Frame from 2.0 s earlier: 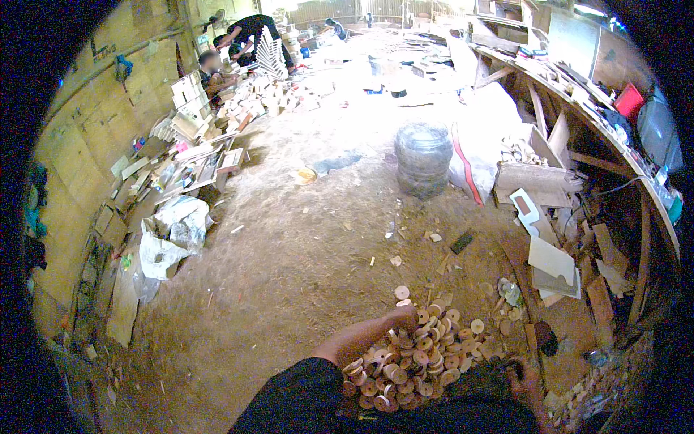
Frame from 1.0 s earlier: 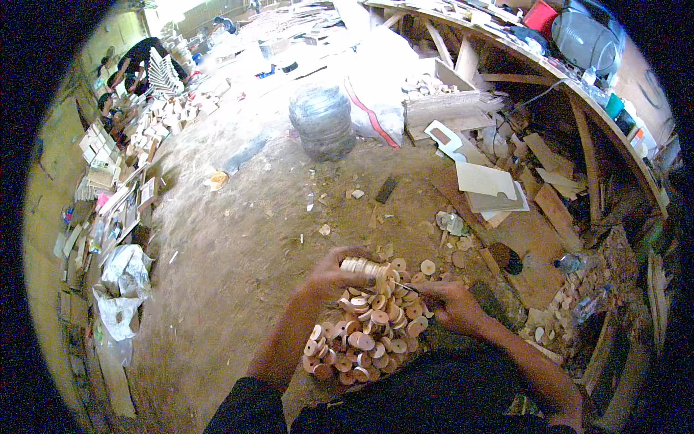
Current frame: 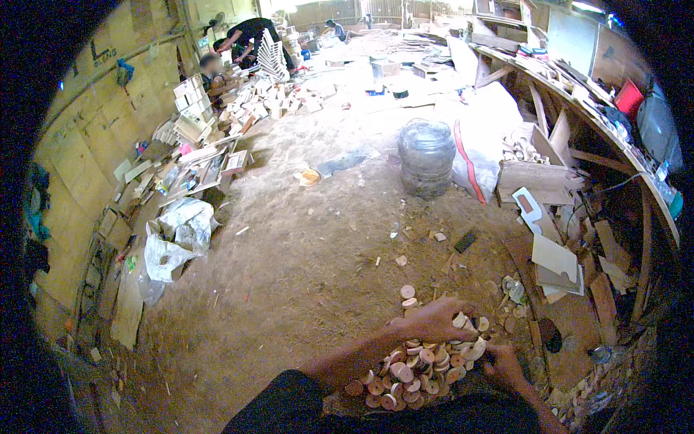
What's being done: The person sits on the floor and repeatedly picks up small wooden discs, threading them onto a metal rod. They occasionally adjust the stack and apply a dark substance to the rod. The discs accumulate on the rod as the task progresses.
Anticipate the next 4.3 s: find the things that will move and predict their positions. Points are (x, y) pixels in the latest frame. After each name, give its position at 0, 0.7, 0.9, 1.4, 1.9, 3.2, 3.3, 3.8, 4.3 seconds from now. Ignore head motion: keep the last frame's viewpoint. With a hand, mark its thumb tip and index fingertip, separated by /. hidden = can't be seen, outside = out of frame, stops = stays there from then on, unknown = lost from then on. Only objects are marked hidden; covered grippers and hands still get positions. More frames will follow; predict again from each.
metal rod with stacked wooden discs: (485, 354) (490, 355) (488, 355) (484, 351) (484, 355) (509, 373) (515, 385) (525, 396) (522, 395)
left hand: (472, 340)/(473, 323) (477, 330)/(480, 314) (451, 327)/(464, 320) (455, 307)/(462, 302) (461, 322)/(461, 307) (496, 338)/(509, 322) (495, 332)/(508, 316) (426, 335)/(433, 319) (363, 371)/(371, 350)
right hand: (482, 360)/(477, 352) (484, 356)/(480, 350) (485, 358)/(478, 349) (484, 359)/(479, 351) (487, 361)/(480, 352) (520, 364)/(520, 346) (525, 389)/(524, 373) (512, 346)/(515, 339) (510, 343)/(510, 341)

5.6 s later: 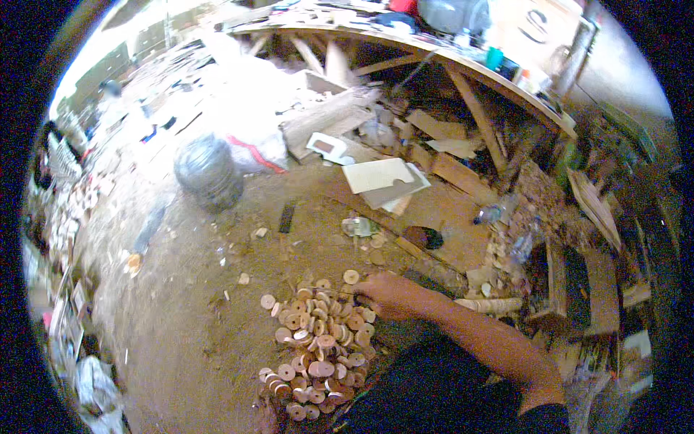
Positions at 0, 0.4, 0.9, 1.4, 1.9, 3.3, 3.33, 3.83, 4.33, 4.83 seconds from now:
left hand: (284, 405)/(273, 395) (271, 404)/(263, 391) (267, 386)/(256, 375) (263, 381)/(253, 369) (272, 375)/(262, 365) (274, 368)/(267, 361) (274, 369)/(268, 361) (276, 371)/(271, 365) (271, 371)/(266, 366) (289, 375)/(282, 364)

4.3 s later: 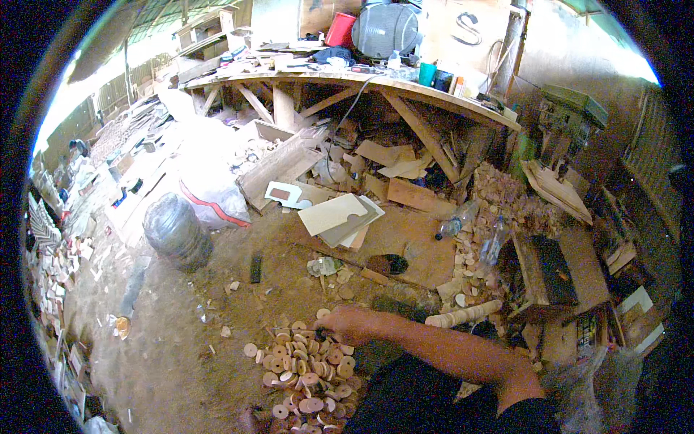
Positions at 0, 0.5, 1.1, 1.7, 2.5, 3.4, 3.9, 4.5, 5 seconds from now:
small stack of wooden discs: hidden hidden hidden (255, 345) (245, 329) (252, 328) (251, 322) (250, 315) (240, 316)
left hand: (268, 415)/(262, 410) (285, 416)/(277, 407) (291, 414)/(284, 401) (249, 345)/(256, 332) (241, 327)/(248, 312) (264, 335)/(263, 316) (260, 314)/(263, 308) (255, 323)/(258, 298) (240, 319)/(239, 298)
right hand: (327, 336)/(314, 333) (327, 336)/(315, 333) (327, 338)/(321, 334) (322, 348)/(297, 330) (318, 342)/(301, 326) (319, 339)/(312, 329) (317, 340)/(306, 327) (315, 340)/(307, 321) (313, 331)/(305, 324)

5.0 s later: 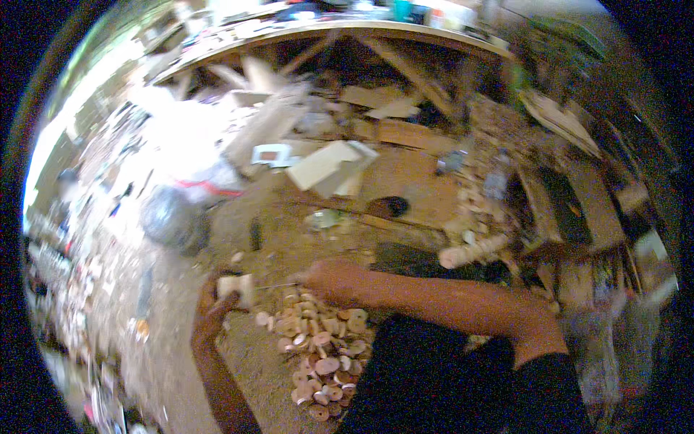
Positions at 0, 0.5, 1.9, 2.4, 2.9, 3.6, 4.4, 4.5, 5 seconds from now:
metal rod with stacked wooden discs: (449, 258) (456, 258) (440, 261) (441, 263) (440, 265) (433, 221) (571, 183) (579, 172) (517, 218)
small stack of wooden discs: (235, 290) (228, 272) (240, 263) (241, 266) (278, 268) (395, 207) hidden hidden hidden
left hand: (235, 292)/(233, 271) (213, 271)/(219, 262) (221, 254)/(238, 249) (248, 261)/(255, 256) (255, 249)/(258, 248) (324, 131)/(326, 132) (473, 170)/(466, 171) (459, 193)/(454, 198) (435, 175)/(432, 182)
right hand: (312, 290)/(304, 284) (296, 281)/(292, 271) (322, 271)/(314, 264) (325, 275)/(311, 268) (319, 274)/(305, 267) (416, 202)/(411, 193) (607, 140)/(605, 135) (619, 123)/(617, 121) (573, 140)/(569, 145)

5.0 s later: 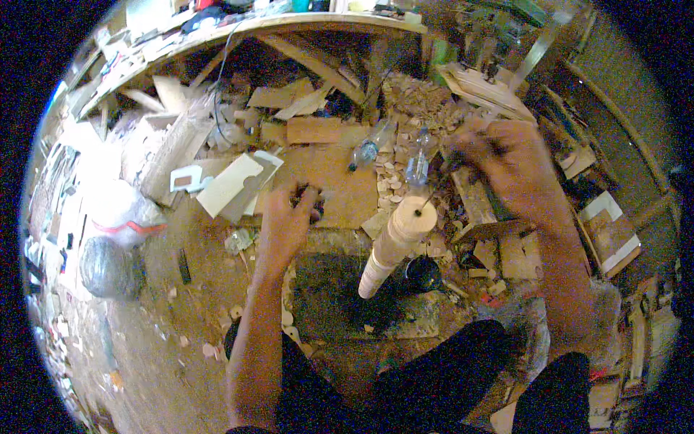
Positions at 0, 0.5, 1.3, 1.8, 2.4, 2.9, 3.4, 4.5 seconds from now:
metal rod with stacked wooden discs: (403, 233) (390, 274) (366, 247) (355, 241) (343, 246) (343, 254) stops
red-handled brush: hidden hidden hidden hidden (445, 272) (434, 264) (445, 259) (444, 271)
left hand: (316, 188)/(317, 194) (344, 187)/(341, 188) (361, 224)/(366, 218) (330, 203)/(328, 202) (314, 208)/(308, 211) (311, 220)/(307, 216) stops
right hand: (475, 125)/(473, 130) (484, 189)/(482, 191) (463, 218)/(464, 213) (437, 292)/(433, 294) (442, 266)/(449, 269) (427, 260)/(437, 261) (439, 256)/(441, 261) (440, 265)/(447, 263)

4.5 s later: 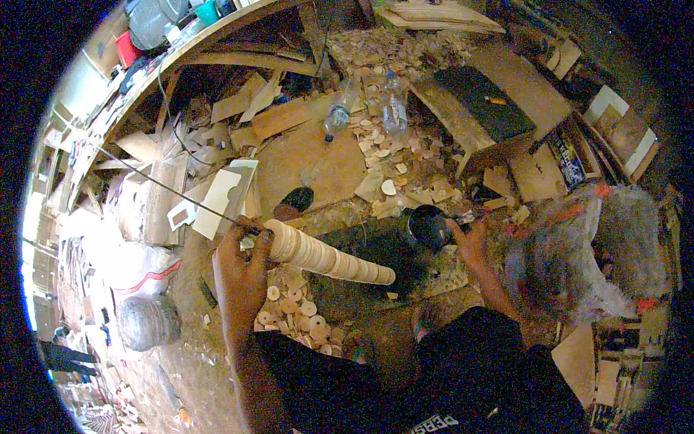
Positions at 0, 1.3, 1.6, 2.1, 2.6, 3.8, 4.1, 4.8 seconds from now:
red-handled brush: (460, 222) (417, 268) (398, 247) (402, 248) (406, 241) (416, 267) (431, 277) (401, 251)
left hand: (265, 231)/(262, 226) (232, 230)/(230, 227) (229, 234)/(227, 232) (230, 234)/(227, 236) (244, 232)/(242, 226) (241, 237)/(239, 233) (236, 240)/(236, 237) (237, 245)/(236, 241)
right hand: (453, 217)/(461, 212) (401, 270)/(403, 262) (374, 261)/(374, 248) (381, 260)/(380, 252) (382, 261)/(381, 249) (405, 275)/(408, 267) (416, 278)/(421, 273) (385, 271)/(392, 270)

